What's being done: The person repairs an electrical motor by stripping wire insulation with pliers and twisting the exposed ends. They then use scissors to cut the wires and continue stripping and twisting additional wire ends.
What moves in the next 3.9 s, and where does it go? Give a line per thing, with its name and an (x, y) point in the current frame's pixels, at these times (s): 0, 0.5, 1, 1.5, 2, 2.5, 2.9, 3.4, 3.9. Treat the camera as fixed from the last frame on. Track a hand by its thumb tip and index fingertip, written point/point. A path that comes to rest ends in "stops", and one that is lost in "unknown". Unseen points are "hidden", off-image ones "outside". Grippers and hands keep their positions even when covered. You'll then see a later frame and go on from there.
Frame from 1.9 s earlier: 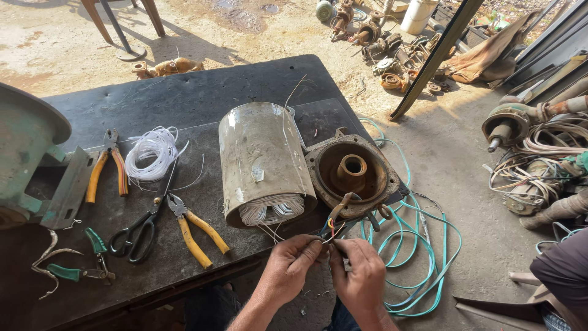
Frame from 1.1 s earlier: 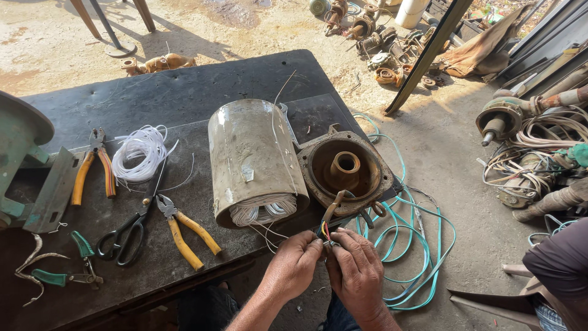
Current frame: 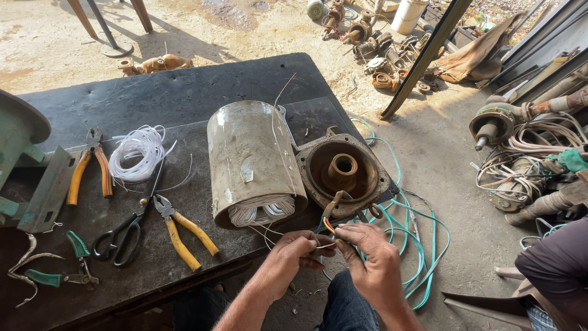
left hand: (310, 241)/(329, 242) (307, 241)/(326, 240) (322, 247)/(331, 256) (325, 247)/(330, 258) (329, 243)/(340, 242) (331, 240)/(340, 237) (330, 239)/(338, 237) (329, 237)/(338, 236) (325, 237)/(334, 236)
right hand: (338, 243)/(337, 232) (350, 242)/(347, 240) (335, 257)/(333, 252) (335, 261)/(334, 255) (334, 258)/(338, 257) (346, 254)/(351, 247) (336, 257)/(336, 250) (343, 263)/(339, 253) (353, 239)/(330, 255)

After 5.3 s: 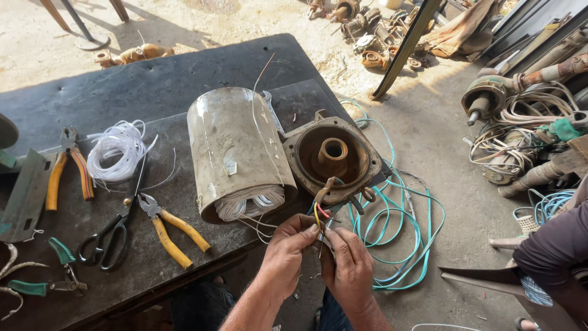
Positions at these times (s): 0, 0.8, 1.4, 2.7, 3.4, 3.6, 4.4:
yellow-handled combination pliers: (168, 225) (168, 225) (168, 225) (168, 225) (162, 215) (171, 236) (318, 279)
short cable with yellow, red and blue leads: (317, 208) (316, 207) (316, 206) (315, 206) (313, 204) (313, 204) (300, 207)
thin white motor lead wire: (266, 225) (265, 226) (265, 223) (263, 223) (281, 226) (281, 226) (298, 237)
left hand: (318, 226)/(326, 222) (313, 222)/(323, 220) (313, 223)/(322, 220) (310, 223)/(319, 222) (268, 295)/(259, 283) (239, 309)/(236, 307) (308, 227)/(300, 234)
right hand: (323, 247)/(330, 231) (323, 241)/(327, 229) (329, 239)/(334, 227) (321, 235)/(317, 236) (167, 238)/(178, 224) (179, 255)/(193, 251) (316, 302)/(307, 290)

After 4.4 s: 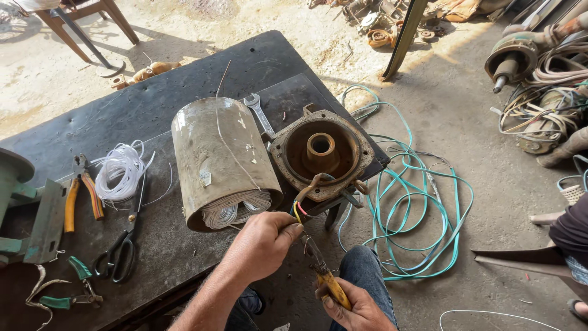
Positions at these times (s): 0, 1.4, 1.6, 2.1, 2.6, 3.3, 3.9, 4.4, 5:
yellow-handled combination pliers: (325, 276) (331, 287) (335, 273) (326, 284) (338, 289) (325, 289) (326, 290) (306, 256) (297, 246)
thin white motor lead wire: (300, 235) (304, 244) (302, 239) (302, 243) (303, 246) (301, 242) (313, 230) (301, 208) (299, 214)
left hand: (302, 226)/(297, 234) (295, 234)/(296, 239) (298, 233)/(298, 240) (298, 236)/(299, 240) (296, 235)/(298, 239) (295, 235)/(298, 239) (302, 227)/(305, 212) (291, 213)/(298, 206) (289, 217)/(298, 207)
right hand: (326, 299)/(319, 287) (323, 315)/(327, 287) (332, 303)/(341, 274) (336, 311)/(329, 307) (332, 315)/(334, 289) (342, 302)/(328, 307) (336, 301)/(316, 298) (326, 272)/(300, 270) (319, 261)/(301, 277)

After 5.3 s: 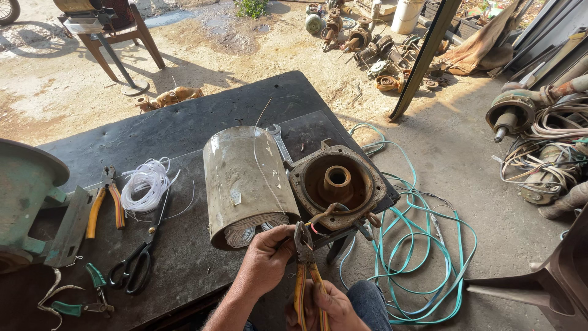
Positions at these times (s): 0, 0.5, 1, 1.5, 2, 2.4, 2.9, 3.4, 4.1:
yellow-handled combination pliers: (307, 271) (313, 279) (320, 291) (341, 313) (358, 303) (356, 308) (343, 325) (350, 317) (351, 319)
short cable with yellow, red and blue leads: (311, 223) (313, 224) (313, 229) (313, 230) (315, 234) (316, 234) (317, 236) (320, 240) (320, 242)
thin white motor lead wire: (307, 243) (302, 236) (312, 247) (303, 259) (268, 247) stops
left hand: (298, 243)/(309, 234) (302, 251)/(312, 244) (308, 262)/(317, 256) (312, 266)/(316, 243) (311, 264)/(308, 256) (315, 265)/(311, 260) (317, 269)/(313, 262) (318, 272)/(314, 266) (319, 275)/(314, 272)
right hand: (324, 287)/(305, 302) (322, 296)/(310, 309) (327, 317)/(313, 320) outside/(335, 321) outside/(371, 310) outside/(368, 315) outside outside/(364, 312) outside/(361, 315)

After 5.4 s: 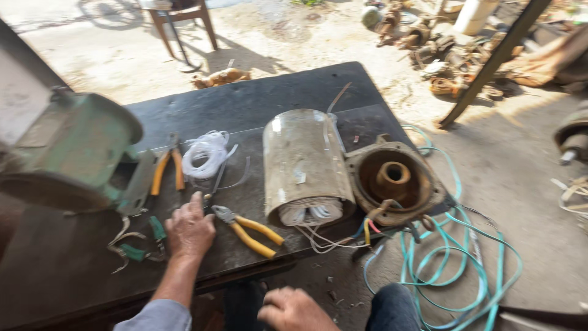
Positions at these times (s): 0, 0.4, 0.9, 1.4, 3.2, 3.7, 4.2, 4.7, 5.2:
black scissors: (208, 198) (201, 238) (296, 293) (379, 312) (403, 276) (344, 258) (287, 241) (231, 224) (231, 218)
thin white motor lead wire: (333, 244) (333, 244) (333, 244) (333, 244) (352, 247) (316, 228) (312, 231) (347, 246) (347, 246)
left hand: (212, 218)/(196, 195) (218, 242)/(216, 240) (311, 292)/(316, 288) (355, 277)/(355, 261) (356, 255)/(353, 226) (381, 257)/(357, 255) (369, 257)/(363, 248) (312, 318)/(316, 294) (319, 279)/(309, 260)
right hand: (271, 319)/(264, 310) (311, 330)/(309, 322) (332, 321)/(326, 311) (368, 327)/(365, 321) (365, 296)/(380, 295) unknown

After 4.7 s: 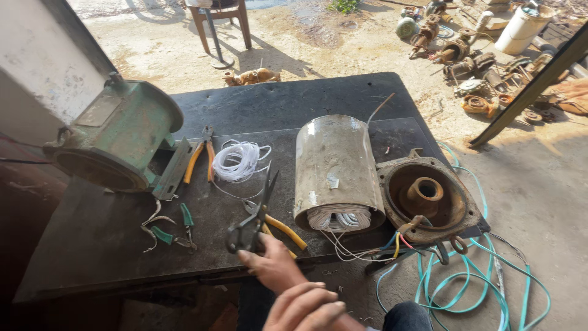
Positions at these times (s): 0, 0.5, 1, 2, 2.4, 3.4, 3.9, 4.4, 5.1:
thin white motor lead wire: (336, 248) (336, 248) (350, 249) (383, 252) (389, 278) (371, 271) (370, 298) (313, 289) (331, 257)
left hand: (329, 325)/(334, 301) (340, 287)/(331, 266) (362, 214)/(346, 179) (373, 258)/(377, 247) (375, 272)/(376, 264) (380, 254)/(383, 246) (354, 291)/(354, 280) (331, 250)/(324, 230) (365, 302)/(365, 279)
right hand: (239, 254)/(245, 245) (340, 307)/(344, 302) (428, 245)/(441, 226) (262, 257)/(265, 242) (362, 308)/(381, 309) (400, 311)/(412, 280) (383, 319)/(385, 312) (316, 306)/(320, 299) (374, 313)/(374, 300)

